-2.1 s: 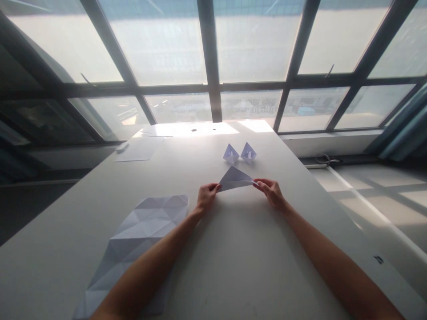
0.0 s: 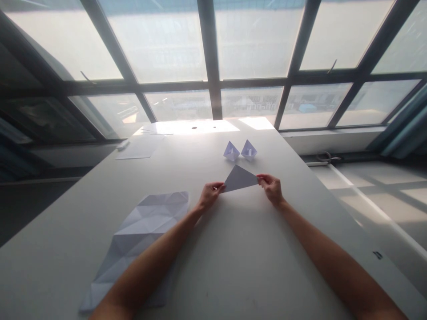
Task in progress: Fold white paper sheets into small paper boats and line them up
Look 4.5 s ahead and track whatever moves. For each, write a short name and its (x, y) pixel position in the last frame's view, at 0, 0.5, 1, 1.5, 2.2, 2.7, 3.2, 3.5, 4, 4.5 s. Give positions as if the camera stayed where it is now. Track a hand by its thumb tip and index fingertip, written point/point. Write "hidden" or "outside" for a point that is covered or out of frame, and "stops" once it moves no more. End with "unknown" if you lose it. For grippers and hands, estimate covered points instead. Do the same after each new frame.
small folded white paper: (240, 180) (243, 191) (246, 192) (243, 194) (243, 193) (240, 197) (240, 197) (241, 194) stops
left hand: (226, 185)/(228, 186) (231, 201)/(239, 194) (238, 204)/(245, 199) (240, 204)/(245, 192) (238, 201)/(243, 189) (238, 202)/(245, 192) (237, 200)/(244, 192) (240, 205)/(243, 191) (241, 207)/(242, 190) (238, 203)/(241, 190)
right hand: (258, 178)/(257, 177) (260, 183)/(258, 181) (258, 185)/(257, 187) (244, 192)/(243, 184) (252, 186)/(251, 175) (235, 206)/(241, 184) (243, 193)/(246, 181) (247, 190)/(248, 180) stops

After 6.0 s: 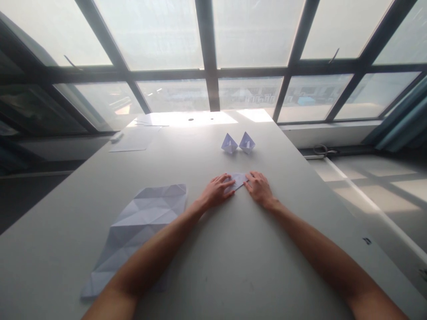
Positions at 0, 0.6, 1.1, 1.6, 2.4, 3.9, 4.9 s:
left hand: (233, 191)/(236, 182) (230, 187)/(233, 179) (232, 185)/(233, 181) (231, 183)/(234, 180) (225, 182)/(231, 173) (229, 184)/(236, 176) (236, 193)/(238, 179)
right hand: (245, 182)/(246, 176) (245, 184)/(245, 180) (245, 183)/(245, 181) (245, 182)/(244, 180) (245, 184)/(240, 180) (237, 194)/(229, 184) (241, 190)/(235, 179)

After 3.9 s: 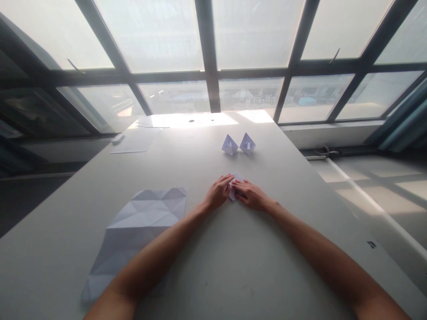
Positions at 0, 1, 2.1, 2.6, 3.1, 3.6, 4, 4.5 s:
left hand: (229, 185)/(236, 177) (236, 195)/(238, 180) (240, 201)/(237, 179) (241, 204)/(237, 179) (228, 182)/(231, 175) (237, 194)/(235, 180) (238, 198)/(235, 180) (232, 187)/(235, 188)
right hand: (237, 196)/(230, 185) (241, 191)/(235, 181) (245, 185)/(243, 176) (244, 185)/(243, 174) (243, 187)/(243, 175) (246, 183)/(245, 175) (240, 192)/(234, 185) (240, 192)/(234, 185)

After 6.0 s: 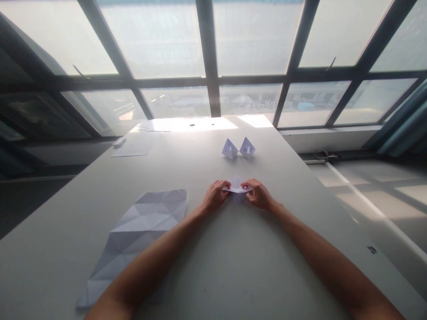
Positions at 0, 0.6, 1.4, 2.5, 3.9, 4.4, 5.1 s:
left hand: (229, 192)/(231, 189) (230, 188)/(231, 187) (226, 187)/(227, 183) (239, 200)/(237, 182) (239, 199)/(236, 182) unknown
right hand: (250, 194)/(241, 188) (246, 187)/(243, 189) (249, 185)/(248, 187) (240, 192)/(242, 179) (240, 195)/(239, 182) (257, 183)/(256, 173) (242, 195)/(238, 182)

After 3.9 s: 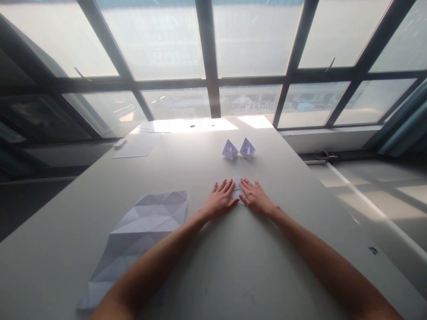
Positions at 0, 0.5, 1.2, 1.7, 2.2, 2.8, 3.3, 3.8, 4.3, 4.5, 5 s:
right hand: (240, 196)/(239, 183) (257, 184)/(256, 174) (242, 196)/(238, 183) (242, 196)/(238, 183) (243, 200)/(240, 182) (244, 189)/(241, 188) (249, 192)/(236, 190) (241, 196)/(235, 187) (241, 192)/(241, 181) (249, 190)/(244, 178) (247, 188)/(243, 177)

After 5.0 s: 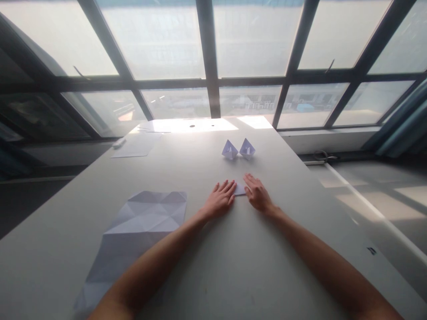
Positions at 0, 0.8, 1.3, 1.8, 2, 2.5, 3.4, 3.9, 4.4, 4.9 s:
left hand: (235, 197)/(238, 185) (233, 194)/(234, 183) (236, 196)/(233, 182) (231, 195)/(229, 180) (227, 192)/(225, 178) (222, 190)/(232, 189) (232, 194)/(238, 192) (232, 194)/(231, 192) (232, 193)/(229, 192) (232, 191)/(227, 193)
right hand: (246, 188)/(242, 177) (236, 199)/(232, 187) (237, 194)/(234, 187) (241, 192)/(237, 187) (241, 192)/(238, 186) (242, 192)/(238, 186) (246, 192)/(238, 185) (244, 193)/(235, 190) (238, 198)/(235, 190) (240, 194)/(235, 188)

